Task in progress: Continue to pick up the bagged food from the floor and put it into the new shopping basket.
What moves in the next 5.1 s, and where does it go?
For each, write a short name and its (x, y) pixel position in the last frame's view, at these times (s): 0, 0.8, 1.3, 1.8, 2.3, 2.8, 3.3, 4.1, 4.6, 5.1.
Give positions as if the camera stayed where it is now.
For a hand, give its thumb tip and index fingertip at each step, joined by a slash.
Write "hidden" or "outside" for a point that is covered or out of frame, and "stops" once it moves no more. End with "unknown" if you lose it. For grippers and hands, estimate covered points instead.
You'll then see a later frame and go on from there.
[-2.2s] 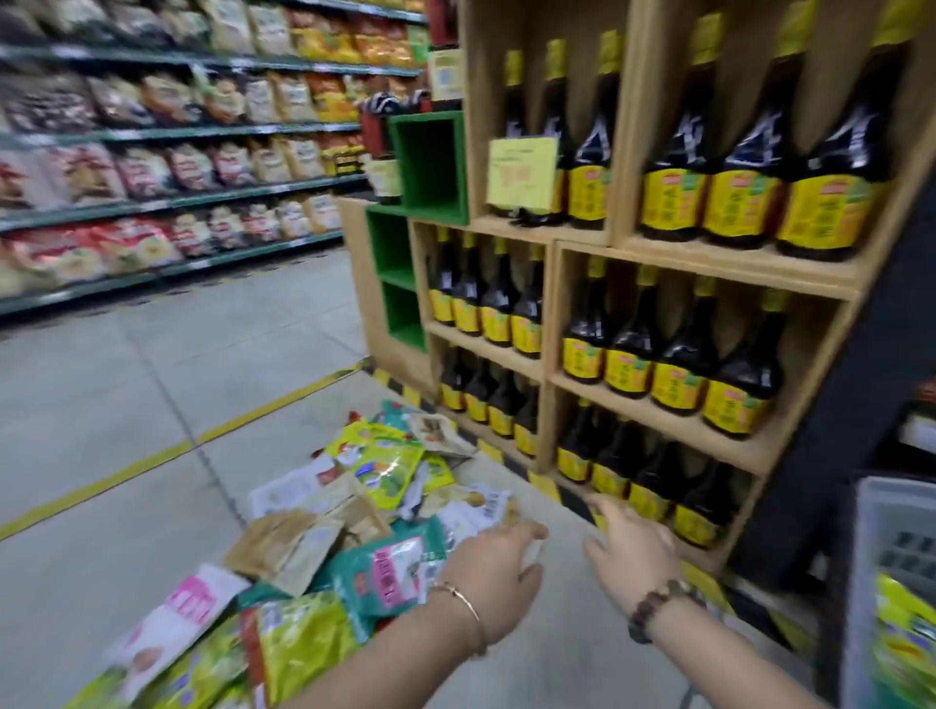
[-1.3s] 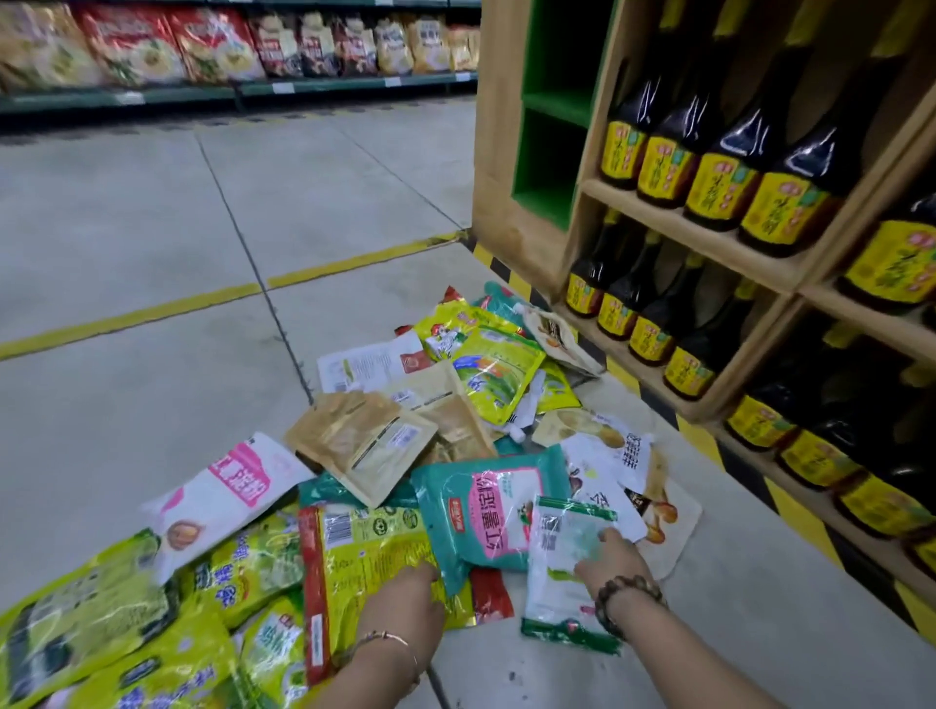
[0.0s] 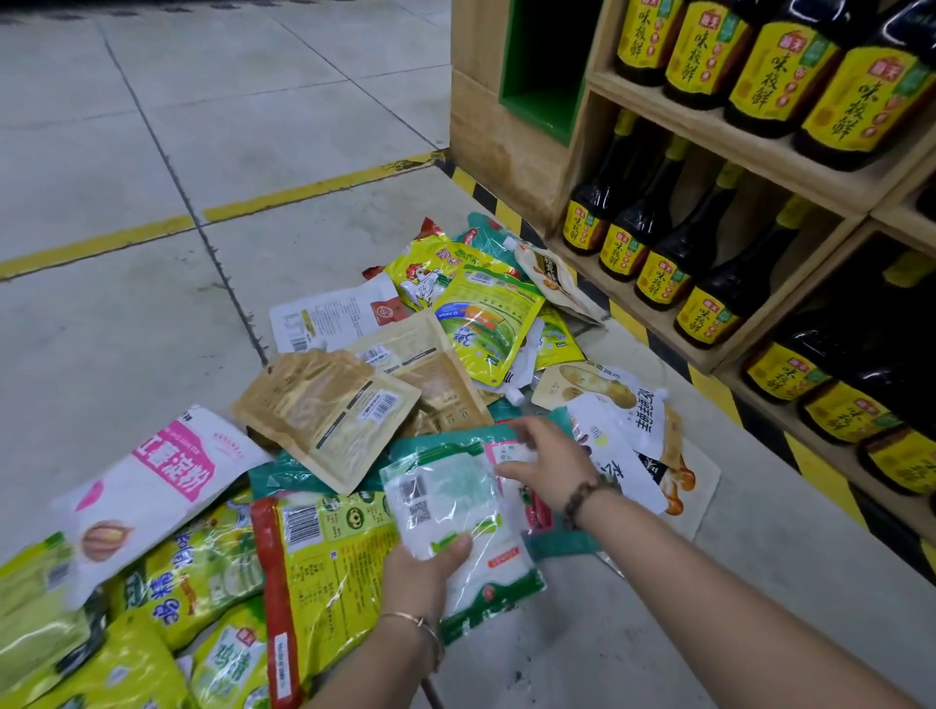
white and green packet: (461, 534) (478, 543) (842, 690) hidden hidden hidden hidden hidden hidden hidden
teal starch bag with pink label: (529, 490) (614, 548) outside hidden hidden hidden hidden hidden hidden hidden
left hand: (473, 546)/(462, 527) (480, 537)/(468, 521) (847, 675)/(830, 649) unknown
right hand: (490, 463)/(503, 425) (638, 494)/(646, 520) outside unknown

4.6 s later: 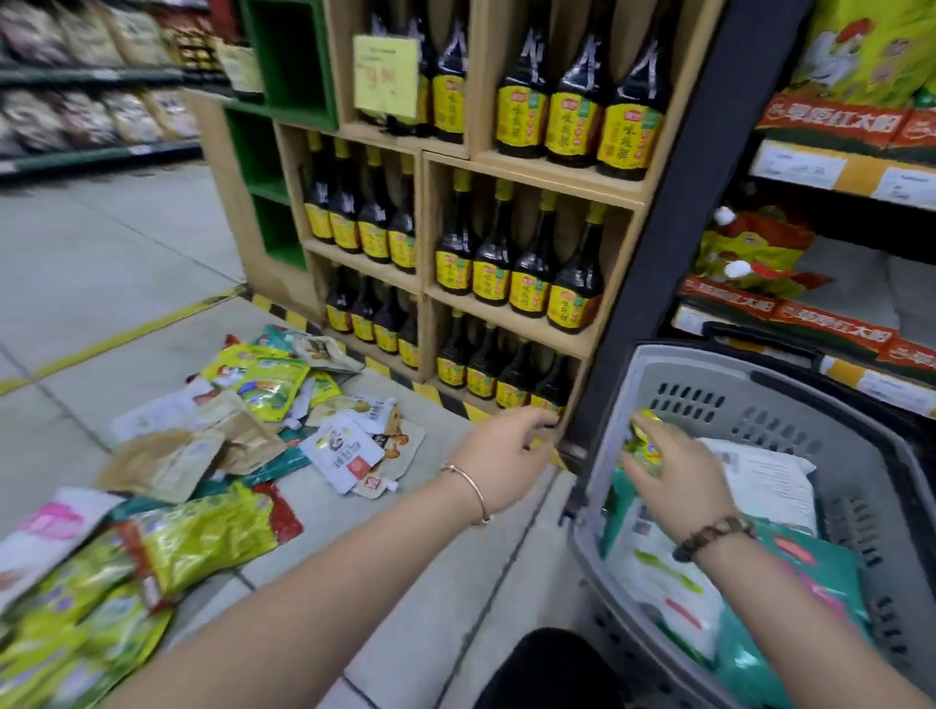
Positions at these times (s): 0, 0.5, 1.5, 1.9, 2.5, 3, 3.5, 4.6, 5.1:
white starch bag with pink lettering: hidden hidden outside outside outside outside (18, 678) outside (90, 543)
yellow-green chicken seasoning spout pouch: (112, 708) (112, 708) (112, 708) (75, 706) outside outside outside outside (90, 515)
left hand: (549, 439)/(559, 412) (145, 503)/(163, 470) outside outside outside outside outside outside (93, 562)/(75, 551)
right hand: (620, 452)/(627, 412) (256, 472)/(255, 447) (95, 655)/(94, 651) (29, 685)/(92, 617) (9, 690)/(67, 660) (4, 673)/(4, 670) (37, 653)/(36, 652) (38, 672)/(71, 636) (217, 473)/(219, 466)

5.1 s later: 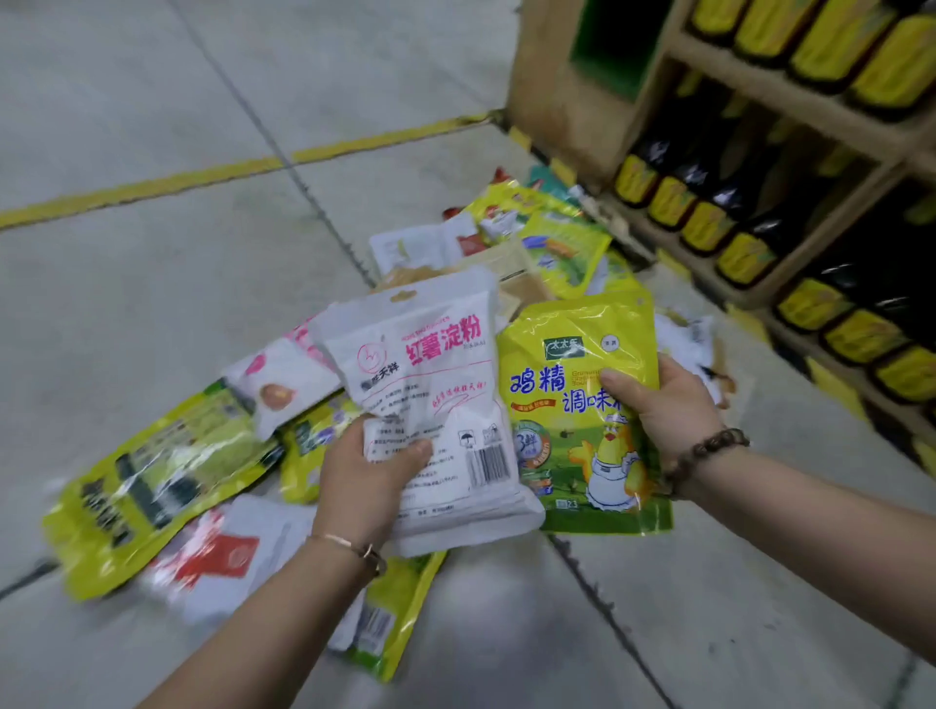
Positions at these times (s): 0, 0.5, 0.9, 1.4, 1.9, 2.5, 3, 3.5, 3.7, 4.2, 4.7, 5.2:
white starch bag with pink lettering: (431, 412) (820, 347) outside hidden outside outside outside stops
yellow-green chicken seasoning spout pouch: (582, 414) outside hidden hidden hidden hidden hidden hidden hidden hidden hidden hidden
white mushroom packet with red square: (642, 373) (642, 373) (642, 373) (642, 373) (642, 373) (642, 373) (642, 373) (642, 373) (642, 373) (642, 373) (636, 385) (627, 391)
left hand: (432, 442)/(420, 420) (827, 379)/(819, 356) outside unknown
right hand: (610, 370)/(618, 360) outside unknown

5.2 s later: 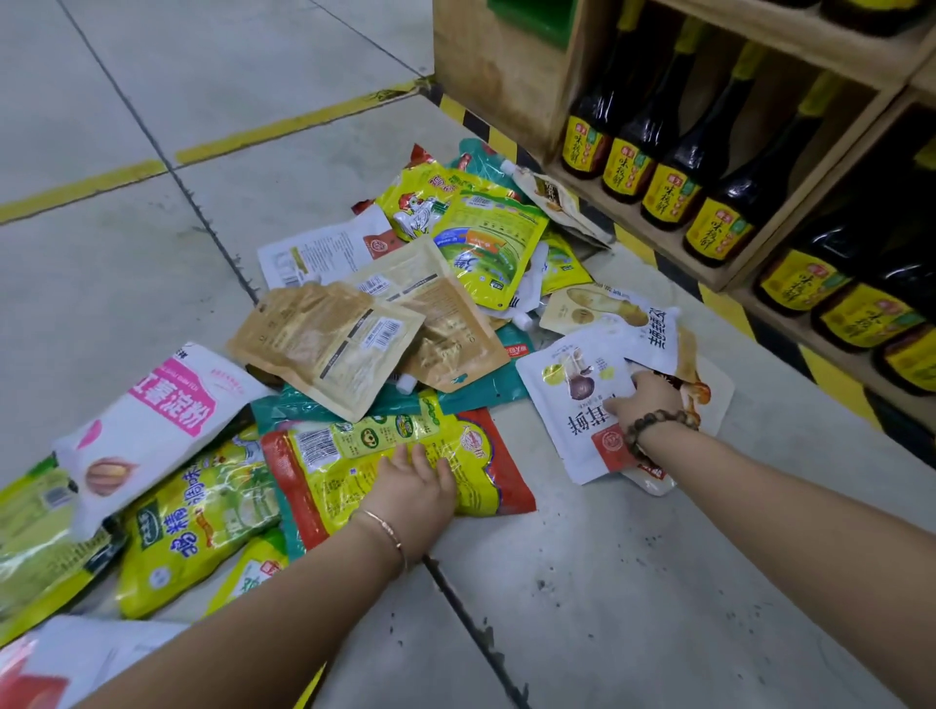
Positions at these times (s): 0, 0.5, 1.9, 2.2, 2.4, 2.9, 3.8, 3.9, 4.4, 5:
yellow rooster bag with red edges: (392, 471) (471, 449) hidden hidden hidden hidden hidden hidden hidden hidden
white mushroom packet with red square: (585, 402) (645, 397) hidden hidden hidden hidden hidden hidden hidden hidden
left hand: (428, 479)/(439, 442) (482, 421)/(462, 423) unknown
right hand: (611, 400)/(623, 399) (669, 400)/(664, 380) unknown

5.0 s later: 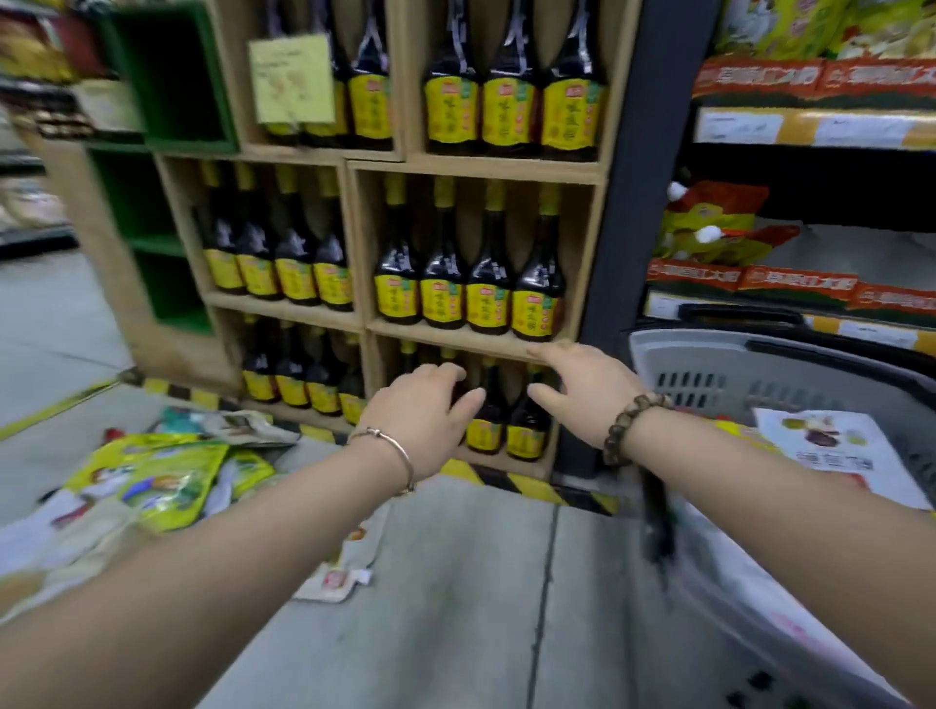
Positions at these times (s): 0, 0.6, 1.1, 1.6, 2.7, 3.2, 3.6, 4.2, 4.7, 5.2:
white and beige mushroom spout pouch: (307, 492) (307, 492) (307, 492) (302, 495) (296, 582) (264, 578) (240, 584) (249, 559) (322, 522) (386, 476)
cream mushroom pouch with black label: (348, 556) (348, 556) (348, 556) (348, 556) (348, 556) (348, 535) (317, 535) (323, 513) (403, 480) (494, 431)
left hand: (469, 387)/(455, 366) (229, 548)/(230, 520) (263, 567)/(265, 549) (253, 579)/(260, 564) (264, 596)/(273, 585) (240, 594)/(239, 586) (221, 599)/(217, 591) (230, 581)/(226, 569) (299, 562)/(293, 547) (377, 520)/(373, 505)
right hand: (516, 378)/(510, 335) (322, 506)/(325, 477) (314, 560)/(333, 524) (323, 492)/(310, 482) (317, 520)/(312, 524) (323, 539)/(372, 511) (300, 543)/(347, 515) (325, 514)/(338, 504) (428, 449)/(439, 466) (555, 372)/(560, 388)

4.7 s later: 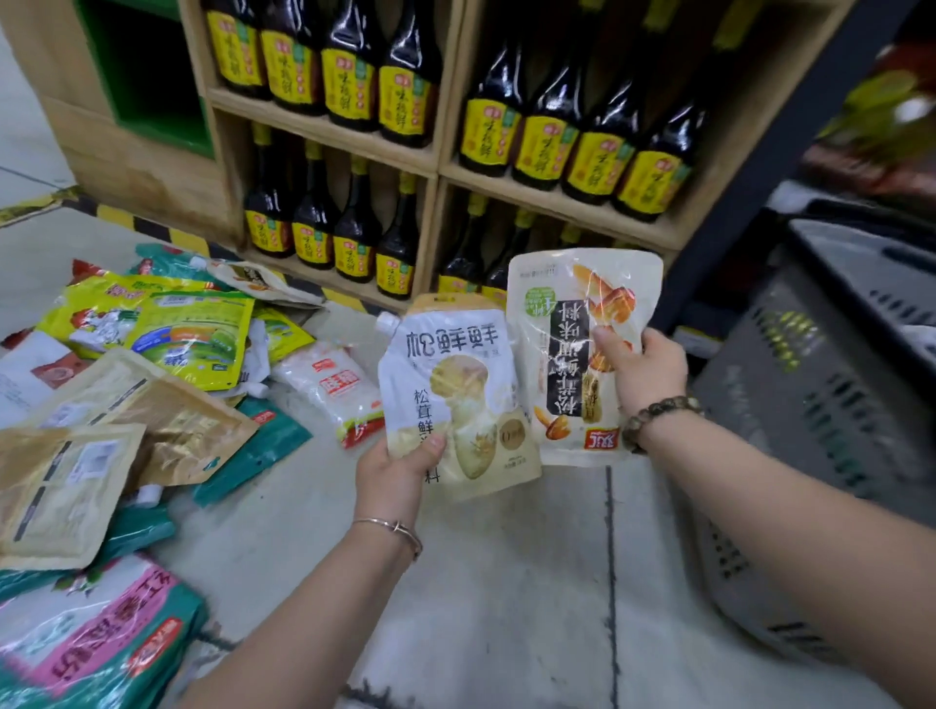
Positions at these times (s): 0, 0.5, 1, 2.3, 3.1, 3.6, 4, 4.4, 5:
white and beige mushroom spout pouch: (458, 395) (723, 357) outside outside outside hidden hidden hidden hidden
cream mushroom pouch with black label: (582, 355) (928, 297) outside outside outside hidden hidden hidden hidden
clear MSG packet with red label: (335, 390) (335, 390) (335, 390) (335, 390) (335, 390) (335, 390) (335, 390) (357, 402) (349, 411)
left hand: (444, 435)/(439, 419) (639, 396)/(646, 379) outside outside (697, 227)/(682, 182) (325, 334)/(328, 308) (247, 389)/(249, 366) (216, 429)/(225, 406) (264, 412)/(248, 404)
right hand: (597, 324)/(601, 344) outside outside outside (733, 263)/(715, 217) (421, 301)/(419, 286) (357, 358)/(352, 338) (348, 394)/(375, 375) (330, 392)/(335, 383)

